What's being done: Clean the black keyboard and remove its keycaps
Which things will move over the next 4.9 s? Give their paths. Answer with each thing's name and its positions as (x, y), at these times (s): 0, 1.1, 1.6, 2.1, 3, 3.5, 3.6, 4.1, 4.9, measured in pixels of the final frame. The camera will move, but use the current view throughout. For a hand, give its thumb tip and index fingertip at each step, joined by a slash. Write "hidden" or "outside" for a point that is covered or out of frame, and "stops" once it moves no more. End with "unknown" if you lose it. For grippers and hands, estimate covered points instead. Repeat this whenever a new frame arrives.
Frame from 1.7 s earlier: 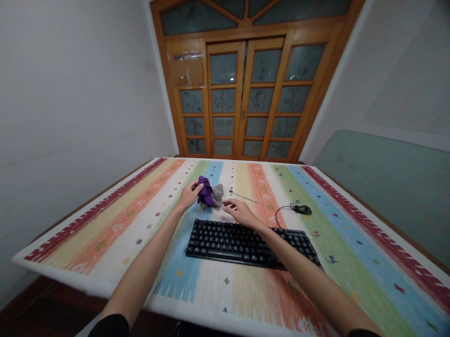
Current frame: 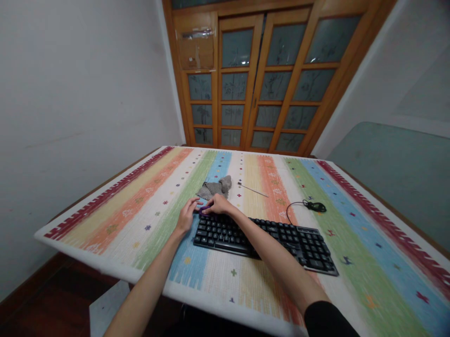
purple cleaning cloth: (205, 210) (213, 210) (213, 210) (216, 210) (222, 209) (223, 212) (223, 212) (228, 208) (227, 210)
left hand: (196, 202)/(200, 200) (198, 203)/(202, 201) (198, 203)/(202, 203) (198, 203)/(203, 203) (201, 206)/(206, 208) stops
right hand: (203, 214)/(203, 210) (211, 215)/(210, 213) (211, 211)/(211, 211) (214, 213)/(218, 213) (218, 202)/(225, 210) (222, 214)/(222, 215) (222, 213)/(222, 214) (225, 204)/(229, 211) (226, 212)/(229, 213)

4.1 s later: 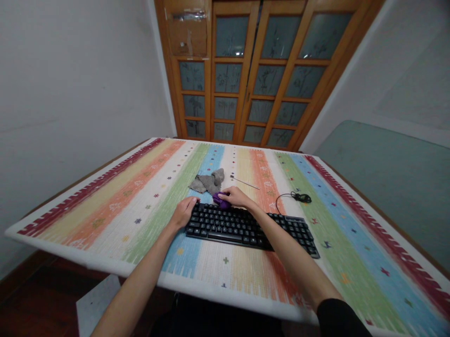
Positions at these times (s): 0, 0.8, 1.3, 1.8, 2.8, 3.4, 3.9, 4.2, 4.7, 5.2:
purple cleaning cloth: (221, 200) (220, 202) (226, 207) (224, 204) (230, 205) (237, 208) (234, 204) (240, 204) (238, 207) (245, 207)
right hand: (218, 196)/(222, 203) (219, 204)/(221, 206) (225, 208)/(231, 212) (226, 206)/(225, 206) (231, 207)/(232, 208) (236, 210)/(235, 211) (235, 206)/(234, 206) (239, 204)/(239, 198) (242, 210)/(241, 206) (247, 207)/(247, 205)

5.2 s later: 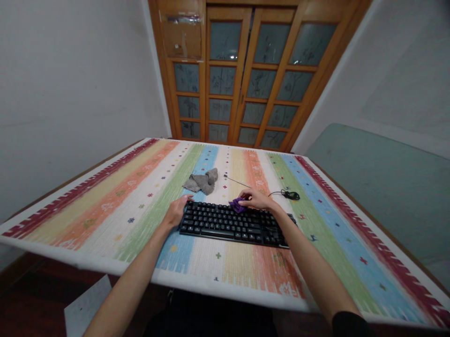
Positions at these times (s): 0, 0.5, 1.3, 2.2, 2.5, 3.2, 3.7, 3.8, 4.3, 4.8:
purple cleaning cloth: (238, 205) (237, 205) (241, 206) (247, 207) (247, 202) (251, 208) (254, 201) (256, 201) (256, 207) (259, 201)
right hand: (239, 205)/(239, 203) (240, 208)/(239, 205) (245, 210)/(244, 206) (250, 212)/(252, 206) (248, 207)/(252, 203) (257, 213)/(256, 208) (256, 204)/(256, 202) (259, 204)/(259, 203) (262, 213)/(260, 209) (263, 204)/(262, 203)

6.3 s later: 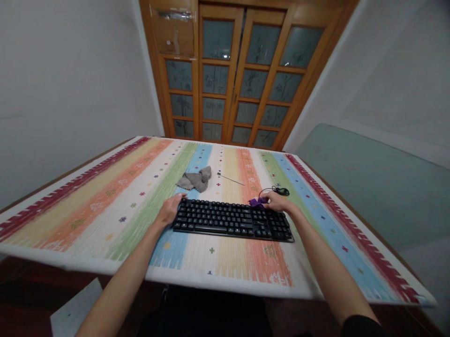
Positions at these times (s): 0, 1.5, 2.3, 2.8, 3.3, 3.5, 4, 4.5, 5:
purple cleaning cloth: (257, 202) (186, 202) (191, 204) (197, 205) (198, 206) (199, 204) (203, 207) (207, 208) (213, 209)
right hand: (260, 207)/(263, 206) (192, 209)/(188, 208) (197, 210)/(193, 209) (202, 211)/(196, 210) (204, 210)/(199, 209) (205, 209)/(200, 208) (209, 210)/(204, 210) (213, 212)/(209, 212) (218, 213)/(212, 211)

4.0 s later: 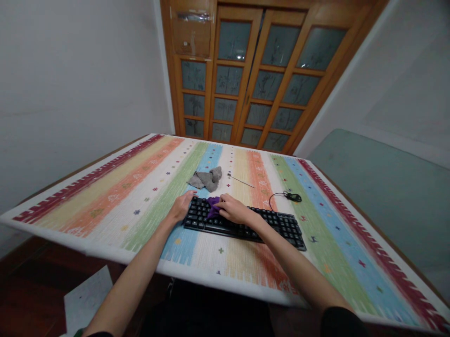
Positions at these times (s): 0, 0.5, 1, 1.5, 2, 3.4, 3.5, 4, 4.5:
purple cleaning cloth: (213, 206) (217, 208) (223, 209) (226, 209) (231, 210) (258, 213) (260, 214) (267, 201) (217, 194)
right hand: (219, 210)/(214, 209) (223, 212)/(219, 211) (228, 213)/(222, 211) (232, 213)/(225, 212) (236, 214)/(231, 213) (264, 217)/(257, 217) (266, 218)/(258, 218) (269, 203)/(266, 203) (221, 197)/(217, 194)

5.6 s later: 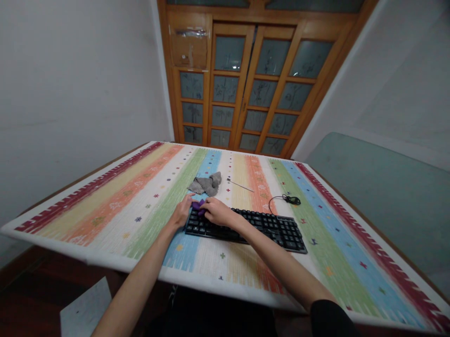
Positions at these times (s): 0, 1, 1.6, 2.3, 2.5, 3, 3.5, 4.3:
purple cleaning cloth: (199, 207) (192, 210) (191, 220) (198, 203) (197, 207) (206, 208) (206, 208) (209, 210)
right hand: (205, 212)/(199, 210) (197, 215)/(189, 213) (196, 222)/(191, 221) (208, 208)/(196, 203) (207, 216)/(198, 216) (214, 212)/(205, 209) (216, 218)/(207, 217) (220, 219)/(211, 218)

